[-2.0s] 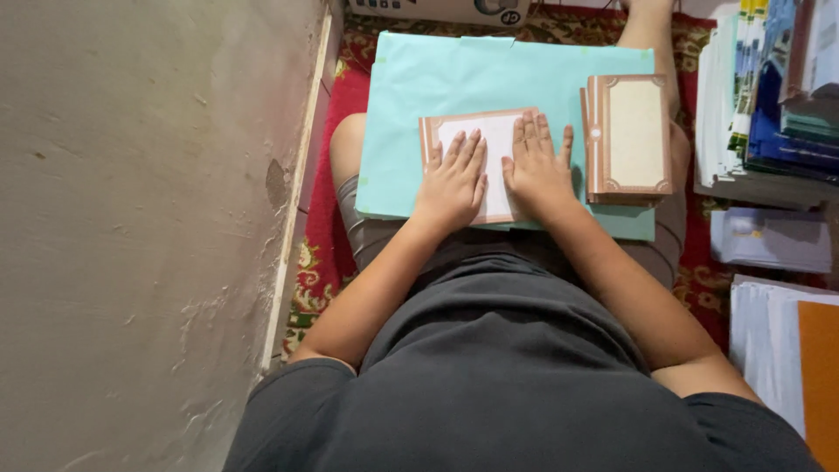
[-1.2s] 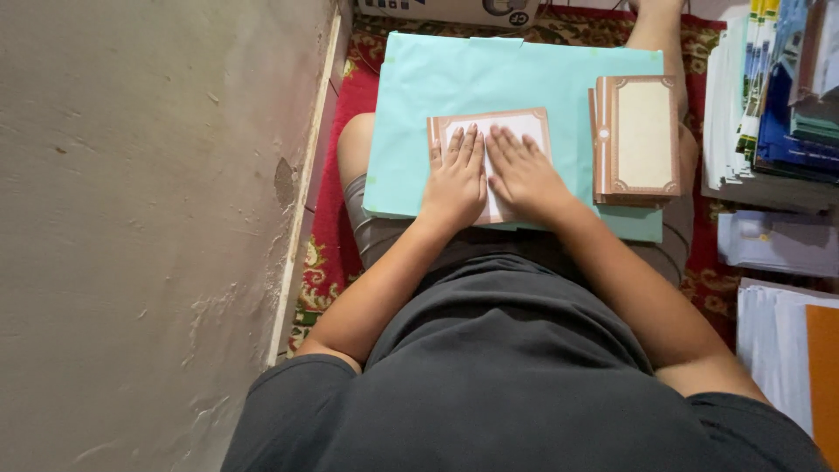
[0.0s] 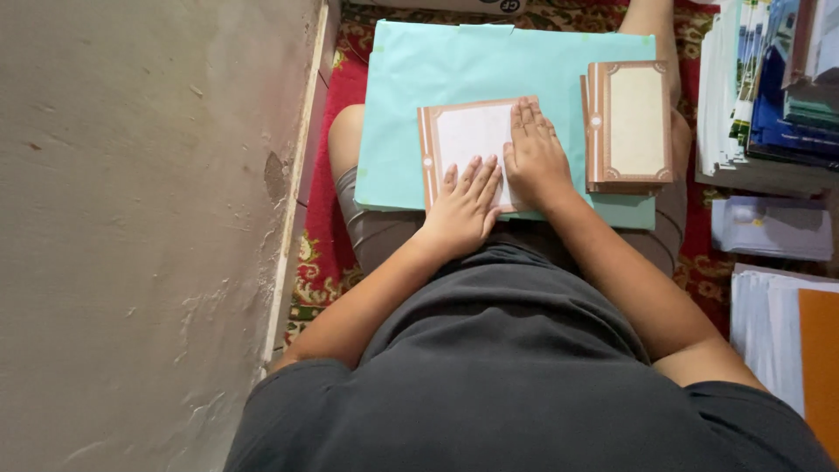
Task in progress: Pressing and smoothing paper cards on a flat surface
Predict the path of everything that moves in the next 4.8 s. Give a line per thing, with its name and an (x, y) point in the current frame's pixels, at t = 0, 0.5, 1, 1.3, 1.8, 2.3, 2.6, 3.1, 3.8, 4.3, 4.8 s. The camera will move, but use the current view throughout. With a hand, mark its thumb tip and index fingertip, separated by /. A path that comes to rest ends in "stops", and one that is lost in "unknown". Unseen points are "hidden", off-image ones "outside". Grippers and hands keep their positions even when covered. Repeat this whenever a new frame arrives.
left hand: (499, 212)/(499, 171) (504, 131)/(497, 94) (498, 144)/(492, 107) (501, 136)/(494, 99) (495, 168)/(491, 130) (489, 182)/(486, 141) (496, 155)/(486, 116) (496, 161)/(490, 122) (495, 173)/(490, 133) (494, 171)/(489, 129) (493, 170)/(484, 130)
right hand: (508, 147)/(514, 108) (508, 143)/(516, 106) (509, 143)/(517, 105) (507, 144)/(516, 106) (506, 150)/(516, 110) (506, 149)/(516, 110) (506, 149)/(517, 110) (505, 148)/(516, 109) (538, 149)/(534, 123) (596, 142)/(649, 124) (588, 144)/(659, 108)

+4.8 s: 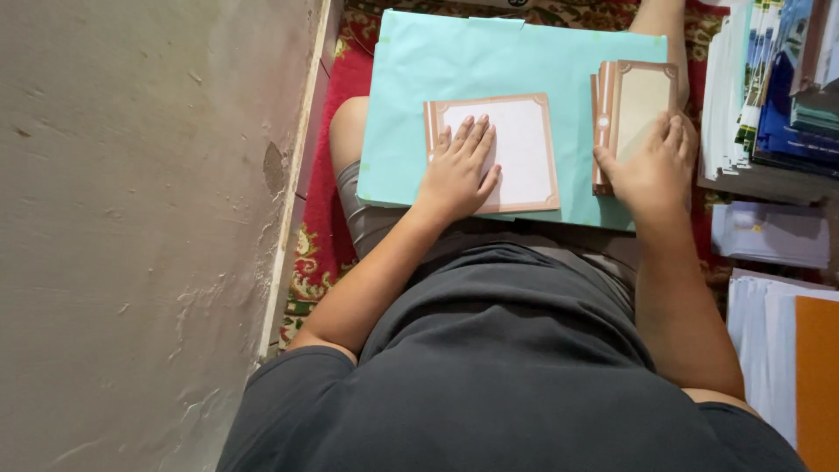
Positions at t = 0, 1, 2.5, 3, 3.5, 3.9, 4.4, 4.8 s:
brown-bordered folding card: (638, 123) (555, 111) (493, 151) stops
left hand: (499, 168)/(491, 127) (443, 132)/(453, 114) (464, 157)/(444, 124) (471, 157)/(447, 128) stops
right hand: (598, 145)/(671, 111) (610, 131)/(601, 127) (546, 169)/(559, 124) (539, 181)/(545, 149) (498, 179)/(486, 146) (501, 172)/(483, 133) stops

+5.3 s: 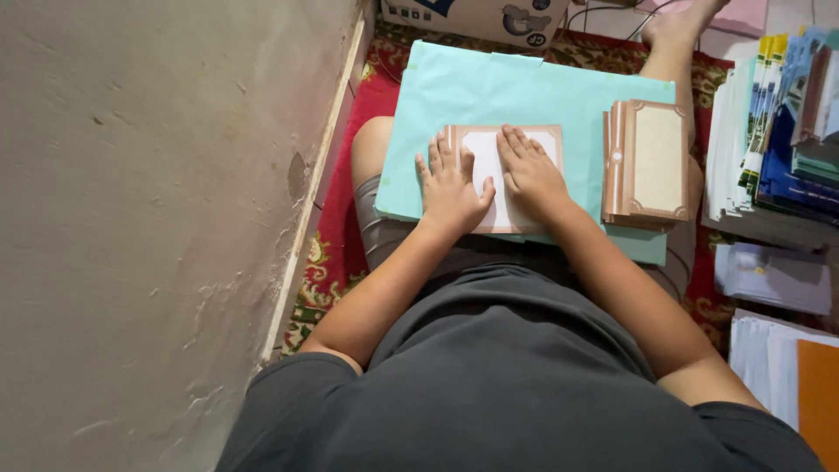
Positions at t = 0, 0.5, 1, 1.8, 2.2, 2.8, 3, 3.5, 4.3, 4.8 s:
left hand: (491, 183)/(466, 154) (491, 182)/(467, 154) (523, 178)/(527, 145) (522, 175)/(521, 141) (498, 178)/(500, 142) (500, 178)/(497, 141) (499, 180)/(496, 142) (500, 177)/(496, 142) (516, 147)/(505, 115) (512, 208)/(523, 170)
right hand: (511, 173)/(498, 137) (518, 160)/(519, 126) (538, 173)/(544, 141) (540, 172)/(546, 138) (517, 193)/(523, 160) (514, 201)/(508, 166) (512, 177)/(502, 144) (510, 193)/(499, 157) (538, 189)/(545, 153) (513, 212)/(498, 195)

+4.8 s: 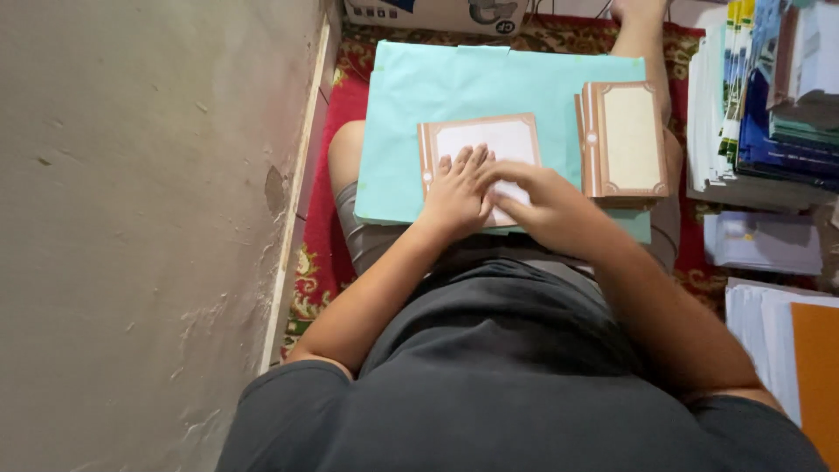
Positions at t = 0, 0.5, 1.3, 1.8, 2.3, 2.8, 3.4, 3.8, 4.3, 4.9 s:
brown-bordered folding card: (627, 139) (627, 139) (627, 139) (627, 139) (623, 136) (631, 135) (472, 142) (499, 165) (487, 163) (484, 163)
left hand: (490, 198)/(497, 158) (471, 182)/(488, 153) (487, 180)/(488, 149) (492, 178)/(486, 142) (470, 180)/(465, 144) (457, 170)/(454, 143) (450, 164)/(451, 165) (454, 178)/(444, 180) (453, 175)/(434, 142) (458, 176)/(433, 140)
right hand: (485, 205)/(468, 188) (584, 395)/(587, 384) (501, 168)/(511, 170) (498, 179)/(507, 179) (593, 134)/(610, 134) (616, 156)/(676, 112) (472, 188)/(501, 126) (548, 170)/(540, 154) (534, 182)/(547, 137) (537, 183)/(549, 136)

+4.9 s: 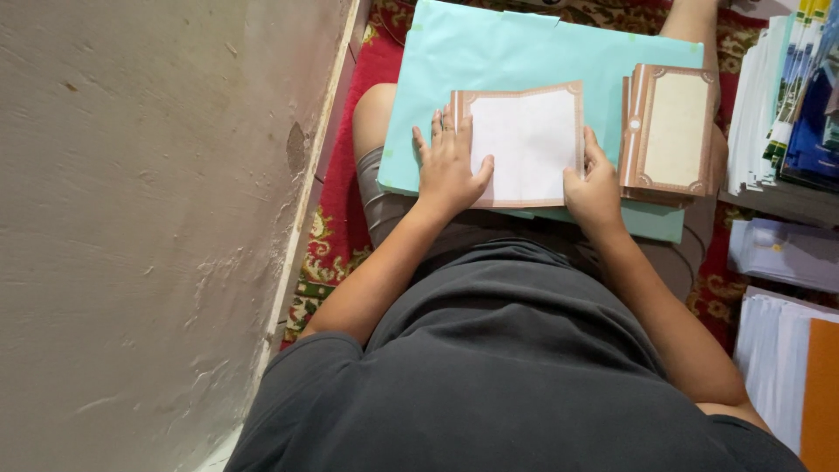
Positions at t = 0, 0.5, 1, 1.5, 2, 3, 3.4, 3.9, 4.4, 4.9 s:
left hand: (490, 158)/(469, 117) (495, 160)/(473, 118) (495, 162)/(472, 121) (497, 164)/(473, 124) (495, 163)/(471, 123) (532, 141)/(538, 105) (528, 185)/(531, 144) (521, 159)/(520, 118) (495, 160)/(491, 118) (499, 162)/(488, 118)
right hand: (572, 174)/(592, 126) (512, 171)/(519, 132) (500, 165)/(515, 122) (497, 174)/(511, 132) (496, 176)/(510, 132) (541, 146)/(548, 105) (543, 144)/(547, 104) (542, 143)/(547, 105) (520, 154)/(511, 114) (516, 163)/(503, 121)

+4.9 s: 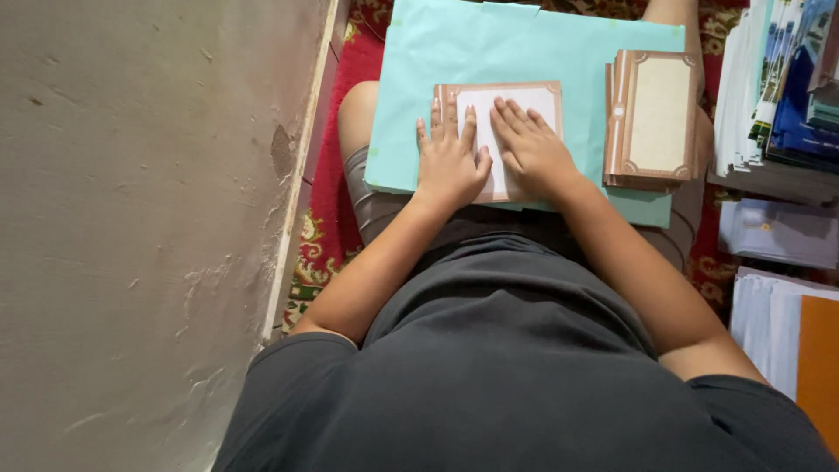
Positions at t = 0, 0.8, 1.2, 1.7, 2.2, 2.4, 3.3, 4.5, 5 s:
brown-bordered folding card: (654, 114) (654, 114) (654, 114) (655, 116) (653, 113) (665, 102) (521, 121) (505, 141) (499, 143)
left hand: (486, 153)/(473, 110) (486, 151)/(469, 108) (482, 149)/(467, 110) (478, 150)/(467, 115) (478, 149)/(465, 116) (477, 150)/(465, 117) (423, 126)/(435, 103) (470, 148)/(452, 110) (483, 150)/(458, 113)
right hand: (503, 154)/(488, 112) (502, 135)/(497, 93) (584, 121)/(594, 90) (622, 132)/(674, 100) (619, 135)/(677, 98) (643, 126)/(696, 91) (585, 141)/(598, 95) (567, 157)/(576, 118) (539, 171)/(548, 136)

